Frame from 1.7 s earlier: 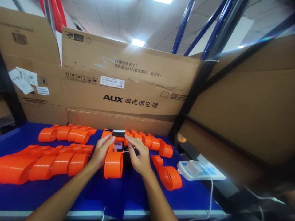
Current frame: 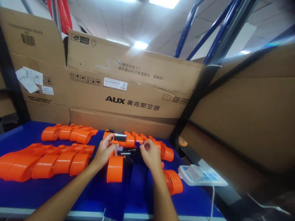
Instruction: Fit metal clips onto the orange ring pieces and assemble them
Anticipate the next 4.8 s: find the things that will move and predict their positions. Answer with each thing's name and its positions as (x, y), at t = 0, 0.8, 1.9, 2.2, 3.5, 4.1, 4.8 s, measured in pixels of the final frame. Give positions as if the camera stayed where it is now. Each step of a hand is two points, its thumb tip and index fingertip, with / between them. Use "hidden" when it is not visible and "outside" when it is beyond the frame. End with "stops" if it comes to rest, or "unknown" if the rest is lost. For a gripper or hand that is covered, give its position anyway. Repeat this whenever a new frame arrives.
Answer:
orange ring piece (tape dispenser body): (115, 163) (117, 166) (118, 165) (118, 165) (116, 172) (111, 161) (108, 164)
blue plastic side cover: (140, 145) (134, 144) (130, 145) (129, 145) (124, 147) (109, 136) (105, 136)
left hand: (120, 143)/(120, 136) (124, 146)/(123, 138) (123, 145)/(121, 138) (123, 144)/(121, 138) (126, 148)/(130, 142) (109, 132)/(119, 135) (104, 132)/(117, 136)
right hand: (142, 144)/(142, 146) (136, 141)/(138, 139) (128, 147)/(131, 152) (127, 148)/(130, 152) (129, 145)/(131, 143) (124, 155)/(125, 154) (128, 158)/(127, 155)

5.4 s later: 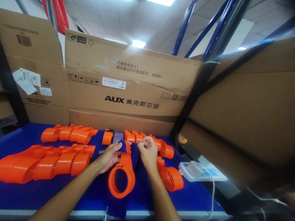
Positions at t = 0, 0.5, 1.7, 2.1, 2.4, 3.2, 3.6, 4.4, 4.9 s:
orange ring piece (tape dispenser body): (122, 174) (120, 162) (123, 150) (118, 142) (118, 142) (131, 144) (123, 138) (99, 136) (98, 136)
blue plastic side cover: (122, 146) (113, 137) hidden hidden hidden hidden hidden hidden hidden
blue plastic side cover: (136, 148) (126, 139) (128, 142) (126, 144) (126, 144) (139, 129) (132, 126) hidden hidden
left hand: (123, 143)/(130, 143) (114, 135)/(122, 135) (115, 141)/(115, 131) (118, 138)/(115, 129) (119, 140)/(114, 130) (129, 162)/(129, 138) (120, 151)/(121, 130) (101, 138)/(105, 126) (84, 140)/(93, 128)
right hand: (139, 139)/(143, 142) (128, 144)/(128, 145) (128, 148)/(129, 136) (124, 151)/(128, 136) (124, 151)/(127, 136) (141, 139)/(137, 134) (143, 141)/(128, 139) (150, 139)/(133, 141) (153, 139)/(135, 142)

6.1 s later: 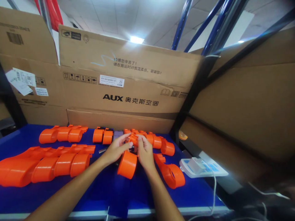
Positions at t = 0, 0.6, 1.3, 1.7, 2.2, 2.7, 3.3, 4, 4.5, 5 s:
orange ring piece (tape dispenser body): (129, 160) (110, 154) (111, 155) (112, 155) (114, 159) (114, 157) (116, 161) (117, 160) (118, 161) (116, 160)
silver metal blade clip: hidden hidden (126, 150) (129, 148) (131, 144) (128, 128) (132, 135) stops
left hand: (133, 141)/(134, 132) (111, 134)/(112, 126) (112, 134)/(112, 126) (112, 134)/(112, 126) (115, 137)/(114, 127) (114, 135)/(114, 127) (115, 137)/(115, 129) stops
right hand: (138, 135)/(133, 136) (124, 158)/(129, 159) (132, 149)/(131, 149) (135, 145)/(134, 147) (135, 139)/(134, 134) (133, 128)/(132, 125) (137, 133)/(138, 132) stops

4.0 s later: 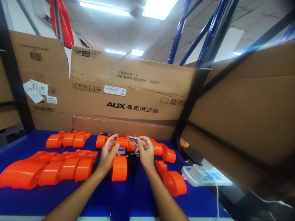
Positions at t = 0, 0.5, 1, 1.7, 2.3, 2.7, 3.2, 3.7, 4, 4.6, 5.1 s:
silver metal blade clip: (134, 139) (134, 140) (133, 141) (134, 141) (134, 140) (132, 139) (133, 140) (133, 139) (132, 140) (130, 139) (127, 136)
right hand: (138, 139)/(139, 137) (139, 139)/(139, 138) (138, 139)/(138, 138) (139, 139)/(139, 138) (138, 140)/(139, 138) (136, 141)/(136, 139) (138, 139)/(138, 136) (138, 139)/(137, 136) (137, 140)/(137, 136) (134, 141)/(134, 138) (135, 142)/(132, 137)

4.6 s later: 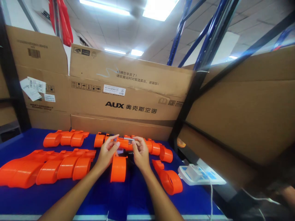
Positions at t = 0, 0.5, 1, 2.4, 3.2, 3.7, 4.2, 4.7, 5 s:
silver metal blade clip: (129, 139) (126, 136) (122, 135) (121, 135) (123, 138) (121, 138) stops
black clip: hidden hidden hidden (133, 136) (123, 141) (121, 141) stops
left hand: (119, 142)/(119, 135) (116, 139)/(114, 131) (118, 140)/(117, 133) (117, 139)/(116, 133) (122, 146)/(121, 134) (120, 147)/(120, 134) (121, 146)/(119, 135) (121, 146)/(120, 138) (121, 146)/(120, 138)
right hand: (133, 141)/(133, 138) (133, 141)/(131, 136) (129, 143)/(126, 138) (139, 140)/(138, 138) (130, 145)/(127, 141) (137, 141)/(134, 137) (134, 155)/(131, 154) (135, 142)/(135, 145) (134, 141)/(134, 139)

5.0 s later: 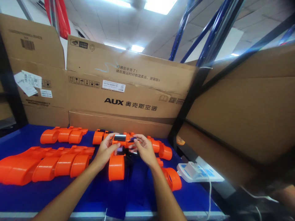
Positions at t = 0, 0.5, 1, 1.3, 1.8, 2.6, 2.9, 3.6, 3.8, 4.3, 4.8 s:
orange ring piece (tape dispenser body): (117, 162) (118, 163) (118, 161) (118, 162) (118, 162) (117, 163) (119, 172) (116, 172) (110, 159) stops
black clip: (120, 138) (121, 139) (119, 139) (120, 138) (120, 139) (121, 139) (123, 143) hidden hidden hidden hidden
blue plastic side cover: (133, 140) (133, 140) (129, 138) (128, 140) (129, 141) (127, 143) (129, 146) (123, 145) (108, 133) (104, 131) (105, 132)
left hand: (120, 143)/(119, 135) (122, 143)/(120, 134) (120, 141)/(117, 134) (120, 142)/(118, 135) (120, 142)/(118, 135) (121, 142)/(120, 133) (124, 147)/(122, 131) (123, 145)/(126, 138) (108, 133)/(118, 131) (102, 131)/(113, 129) (105, 132)/(114, 129)
right hand: (134, 139)/(134, 137) (134, 139)/(135, 133) (130, 140)/(132, 135) (128, 141)/(131, 141) (129, 143)/(129, 144) (128, 145)/(130, 146) (132, 142)/(128, 132) (129, 142)/(129, 140) (125, 150)/(126, 151) (124, 168)/(121, 164) (127, 157)/(126, 154)

